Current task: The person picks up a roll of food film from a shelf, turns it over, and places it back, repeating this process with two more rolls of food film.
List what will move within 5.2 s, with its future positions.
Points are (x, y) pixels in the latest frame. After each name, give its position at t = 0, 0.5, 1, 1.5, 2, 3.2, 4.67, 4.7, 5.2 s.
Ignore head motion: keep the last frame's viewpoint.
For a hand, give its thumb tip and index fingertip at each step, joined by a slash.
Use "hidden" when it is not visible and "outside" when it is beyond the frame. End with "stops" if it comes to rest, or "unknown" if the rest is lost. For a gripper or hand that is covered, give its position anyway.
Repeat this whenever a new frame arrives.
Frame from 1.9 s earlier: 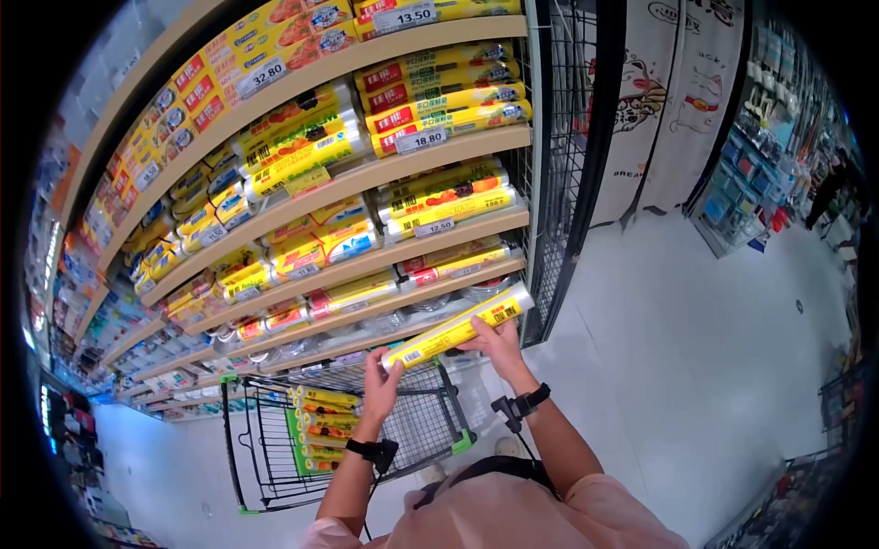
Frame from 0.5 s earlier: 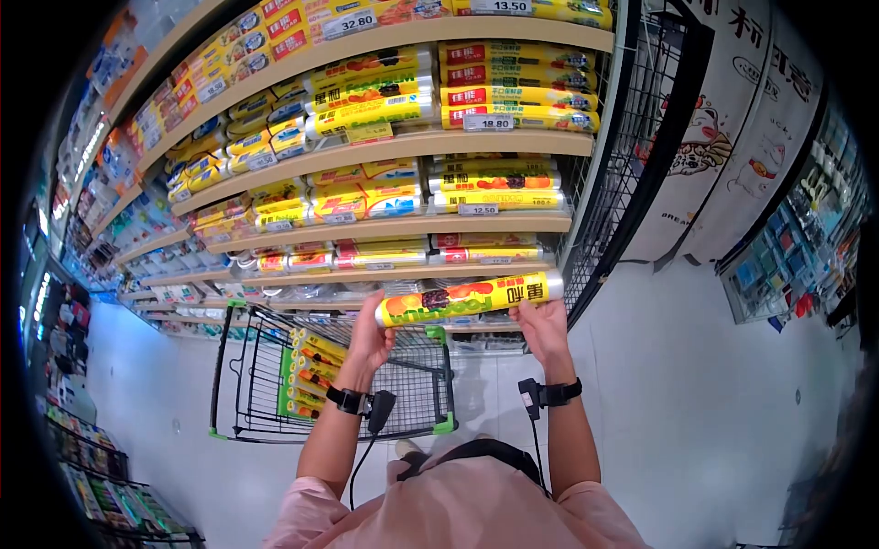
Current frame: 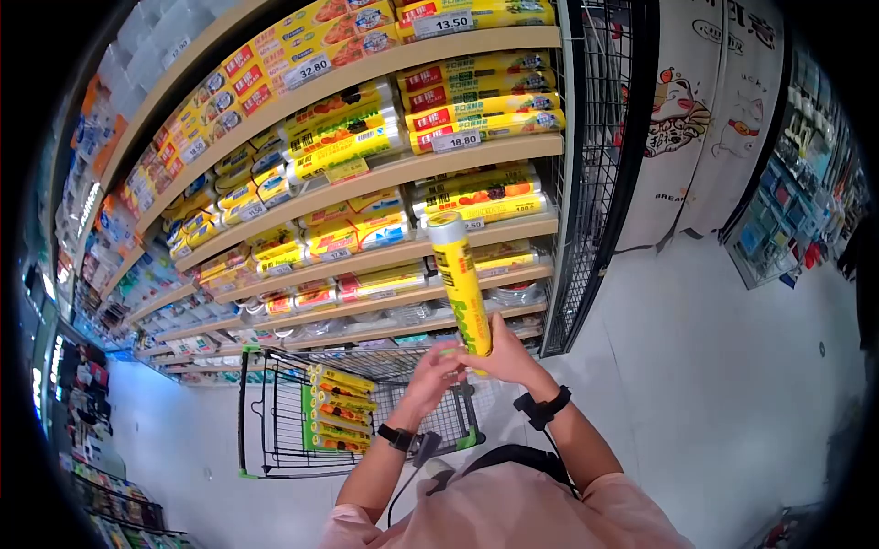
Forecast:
yellow food film roll: (461, 288) (439, 327) (453, 312) (460, 313) (467, 319) (464, 305) (466, 170) (466, 169) (460, 161)
left hand: (453, 352)/(456, 339) (384, 316)/(383, 304) (373, 322)/(377, 306) (380, 336)/(377, 307) (381, 338)/(374, 310) (373, 329)/(367, 314) (423, 197)/(419, 188) (424, 198)/(420, 187) (419, 183)/(418, 179)
right hand: (463, 356)/(478, 323) (501, 351)/(512, 320) (529, 328)/(542, 291) (543, 324)/(551, 287) (549, 324)/(558, 288) (538, 318)/(548, 301) (533, 183)/(540, 180) (534, 183)/(540, 180) (528, 177)/(524, 176)

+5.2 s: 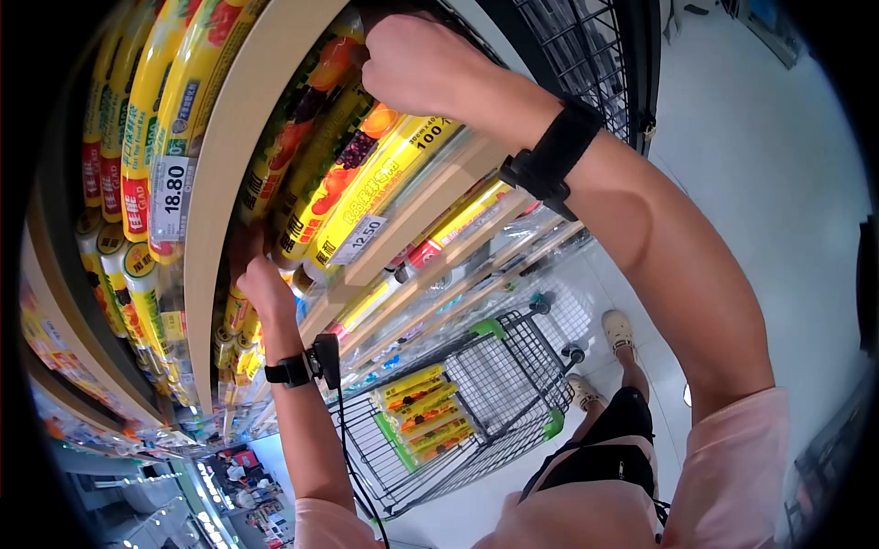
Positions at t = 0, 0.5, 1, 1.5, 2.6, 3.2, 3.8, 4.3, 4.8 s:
yellow food film roll: (298, 121) (318, 118) (322, 112) (322, 112) hidden hidden hidden hidden hidden
yellow food film roll: hidden hidden hidden hidden hidden hidden (403, 423) (406, 414) (375, 439)
left hand: (255, 229)/(256, 218) (265, 243)/(257, 228) (292, 305)/(270, 286) (342, 420)/(335, 420) (427, 478)/(433, 478) (423, 471)/(423, 467) (398, 431)/(392, 421) (408, 420)/(397, 412) (365, 444)/(362, 434)
right hand: (383, 74)/(381, 73) (372, 78)/(383, 76) (415, 105)/(378, 78) (491, 338)/(477, 329) (565, 417)/(563, 411) (565, 413)/(565, 405) (512, 443)/(515, 438) (498, 467)/(505, 457) (486, 440)/(486, 425)

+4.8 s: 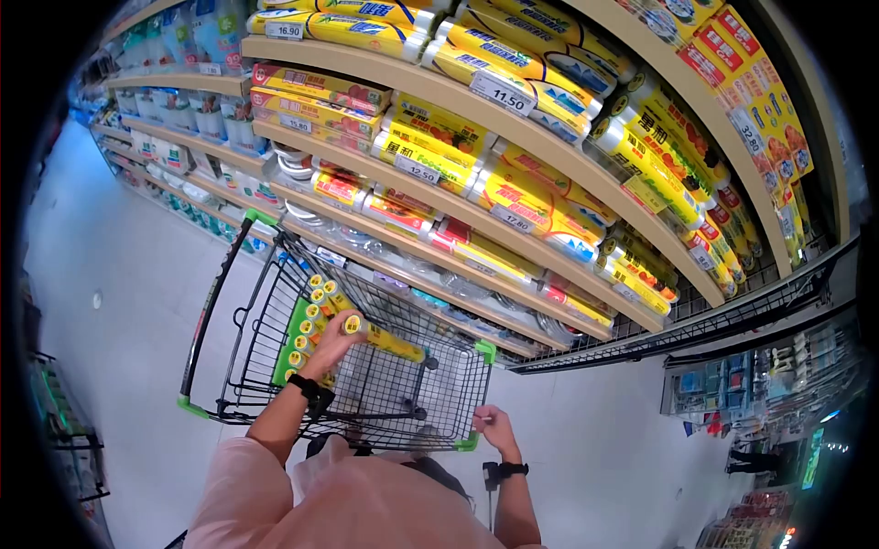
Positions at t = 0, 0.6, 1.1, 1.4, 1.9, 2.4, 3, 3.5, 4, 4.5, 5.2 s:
yellow food film roll: (386, 340) (505, 331) (563, 324) (561, 320) (551, 361) (540, 330) (539, 331) (521, 321) (522, 322) (514, 327) (514, 340)
left hand: (365, 334)/(360, 319) (398, 300)/(416, 290) (479, 328)/(464, 283) (542, 376)/(526, 299) (583, 413)/(597, 384) (485, 347)/(470, 299) (439, 325)/(426, 283) (434, 328)/(408, 277) (419, 314)/(415, 286) (413, 308)/(424, 297) (443, 336)/(459, 345)
right hand: (472, 419)/(476, 409) (567, 354)/(575, 329) (632, 351)/(640, 318) (615, 330)/(609, 307) (566, 329)/(553, 312) (604, 335)/(604, 314) (613, 364)/(636, 321) (599, 349)/(613, 311) (599, 346)/(617, 307) (584, 363)/(600, 320) (541, 372)/(563, 325)

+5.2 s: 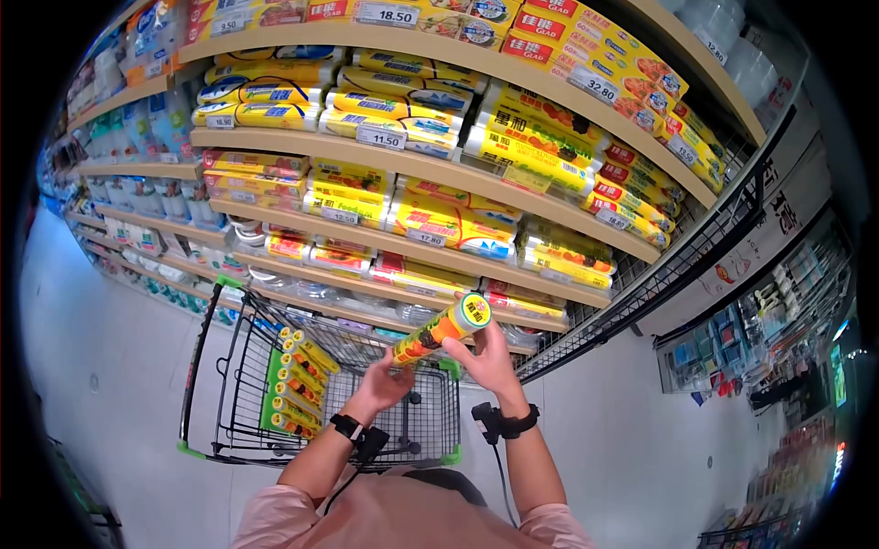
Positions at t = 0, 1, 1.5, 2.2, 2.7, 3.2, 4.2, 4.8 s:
yellow food film roll: (437, 332) (499, 339) (536, 340) (585, 302) (591, 258) (584, 246) hidden hidden
left hand: (386, 348)/(403, 354) (412, 342)/(430, 346) (443, 329)/(453, 319) (522, 274)/(523, 274) (531, 239)/(527, 236) (538, 236)/(538, 223) (419, 422)/(418, 415) (329, 415)/(327, 409)
right hand: (444, 343)/(458, 301) (545, 341)/(555, 316) (599, 352)/(598, 335) (621, 329)/(625, 320) (624, 287)/(627, 283) (610, 269)/(613, 267) (500, 389)/(497, 384) (452, 415)/(450, 412)

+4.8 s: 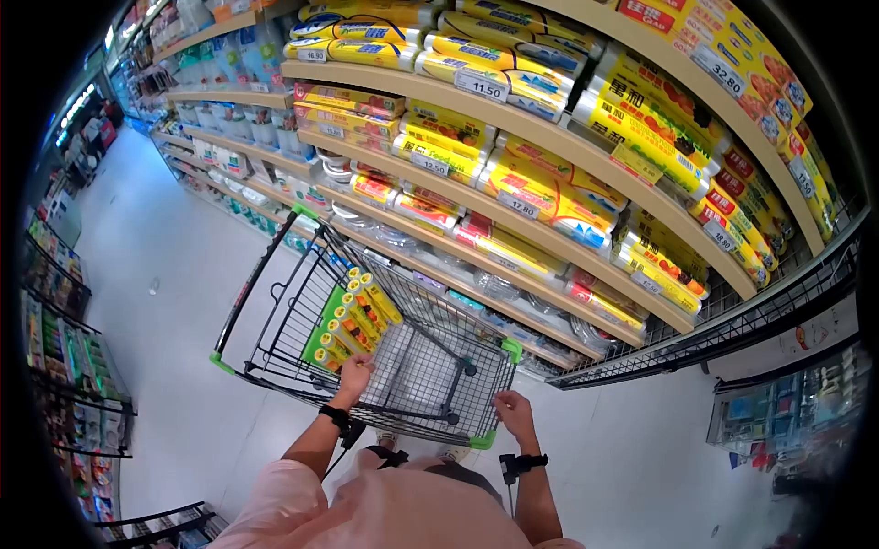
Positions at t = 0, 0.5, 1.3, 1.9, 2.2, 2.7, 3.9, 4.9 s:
yellow food film roll: hidden hidden (378, 299) (426, 358) (519, 381) (597, 405) (660, 326) (680, 346)
left hand: (372, 365)/(371, 358) (364, 299)/(362, 285) (376, 305)/(372, 291) (398, 331)/(392, 319) (459, 340)/(456, 344) (539, 366)/(539, 357) (627, 313)/(619, 286) (679, 354)/(713, 331)
right hand: (496, 401)/(495, 397) (471, 405)/(470, 403) (472, 419)/(473, 416) (514, 424)/(514, 420) (575, 418)/(573, 406) (639, 430)/(642, 413) (699, 352)/(697, 339) (691, 341)/(684, 329)

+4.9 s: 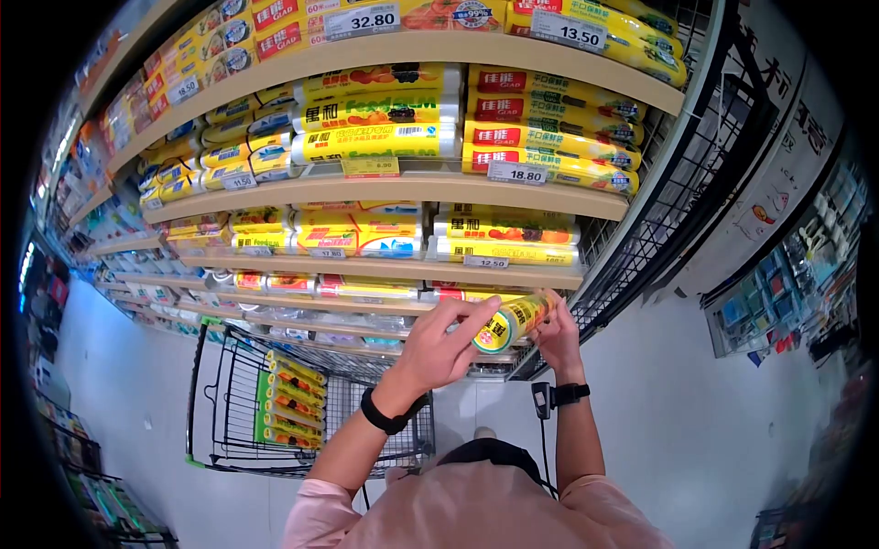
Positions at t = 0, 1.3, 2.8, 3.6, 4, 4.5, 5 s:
yellow food film roll: (516, 320) (498, 311) (512, 223) (509, 224) (511, 222) (513, 223) hidden
left hand: (476, 340)/(494, 299) (448, 335)/(440, 304) (439, 228)/(432, 203) (449, 228)/(440, 212) (452, 224)/(443, 209) (463, 210)/(451, 199) (432, 270)/(428, 258)
right hand: (561, 300)/(549, 289) (551, 319)/(553, 302) (561, 244)/(573, 232) (561, 247)/(574, 226) (559, 245)/(571, 236) (554, 241)/(563, 239) (551, 280)/(542, 272)

